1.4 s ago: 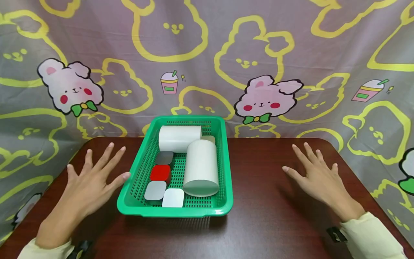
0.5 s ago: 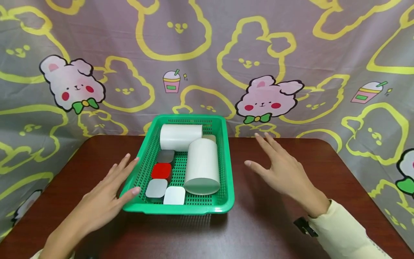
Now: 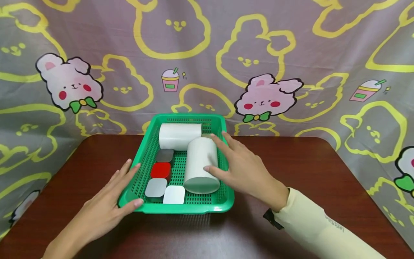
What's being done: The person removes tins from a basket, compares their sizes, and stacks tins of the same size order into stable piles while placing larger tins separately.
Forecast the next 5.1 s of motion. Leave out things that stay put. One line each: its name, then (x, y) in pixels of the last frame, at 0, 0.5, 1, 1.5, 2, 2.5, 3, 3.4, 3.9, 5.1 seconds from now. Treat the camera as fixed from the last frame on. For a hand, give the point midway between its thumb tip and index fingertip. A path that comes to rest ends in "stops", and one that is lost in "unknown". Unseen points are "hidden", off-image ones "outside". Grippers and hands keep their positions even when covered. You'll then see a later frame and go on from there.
large white cylindrical can: (202, 165) (202, 165) (201, 165) (201, 165) (200, 165) (200, 164) (200, 165) (200, 164) (199, 163) (197, 148)
right hand: (208, 151) (189, 147) (186, 150) (186, 151) (184, 153) (184, 152) (184, 151) (185, 150) (184, 150) (183, 137)

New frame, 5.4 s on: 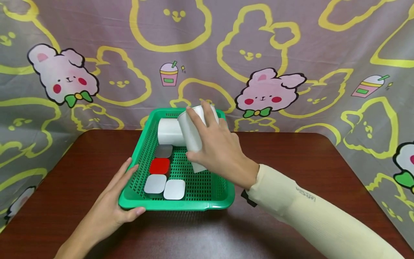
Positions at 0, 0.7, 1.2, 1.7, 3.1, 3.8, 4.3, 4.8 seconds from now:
large white cylindrical can: (199, 138) (225, 128) (241, 123) (250, 126) (253, 132) stops
right hand: (188, 129) (210, 119) (230, 114) (240, 117) (243, 124) (244, 121) (244, 123) (245, 125)

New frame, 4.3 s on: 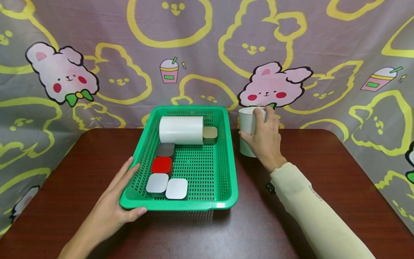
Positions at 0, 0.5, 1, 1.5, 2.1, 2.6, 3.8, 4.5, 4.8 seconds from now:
right hand: (247, 120) (248, 122) (249, 123) (249, 123) (252, 123) (252, 122) (226, 117) (208, 122) (207, 122)

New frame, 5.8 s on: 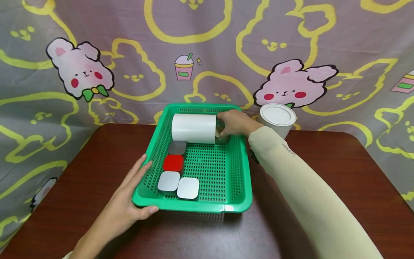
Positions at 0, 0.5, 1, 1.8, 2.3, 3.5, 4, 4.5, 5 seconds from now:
small gold square tin: (221, 134) (221, 133) (222, 130) (225, 126) (225, 125) (238, 130) (275, 141) (303, 147) (311, 146)
right hand: (218, 129) (221, 132) (220, 130) (222, 124) (223, 121) (236, 127) (273, 137) (301, 145) (309, 144)

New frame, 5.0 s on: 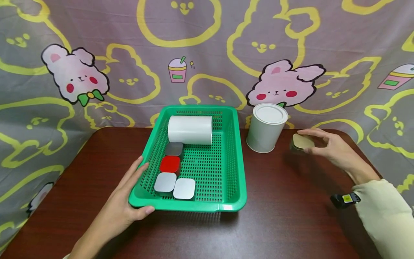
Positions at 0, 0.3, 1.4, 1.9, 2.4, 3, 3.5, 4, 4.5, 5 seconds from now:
right hand: (301, 141) (300, 141) (298, 144) (300, 142) (305, 141) (295, 144) (268, 145) (234, 154) (205, 170) (191, 175)

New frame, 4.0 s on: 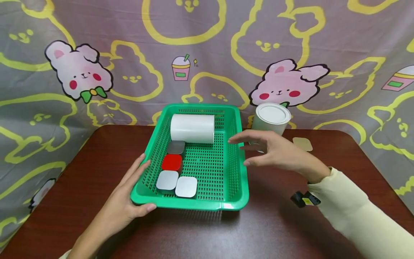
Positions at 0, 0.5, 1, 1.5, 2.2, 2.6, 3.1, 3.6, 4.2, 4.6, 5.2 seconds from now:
small silver-white square tin: (186, 187) (186, 187) (186, 187) (186, 187) (186, 187) (186, 187) (187, 185) (187, 185) (187, 183) (188, 177) (203, 161)
right hand: (237, 152) (208, 169) (194, 174) (185, 184) (186, 187) (186, 189) (186, 187) (188, 186) (189, 182) (188, 176) (205, 159)

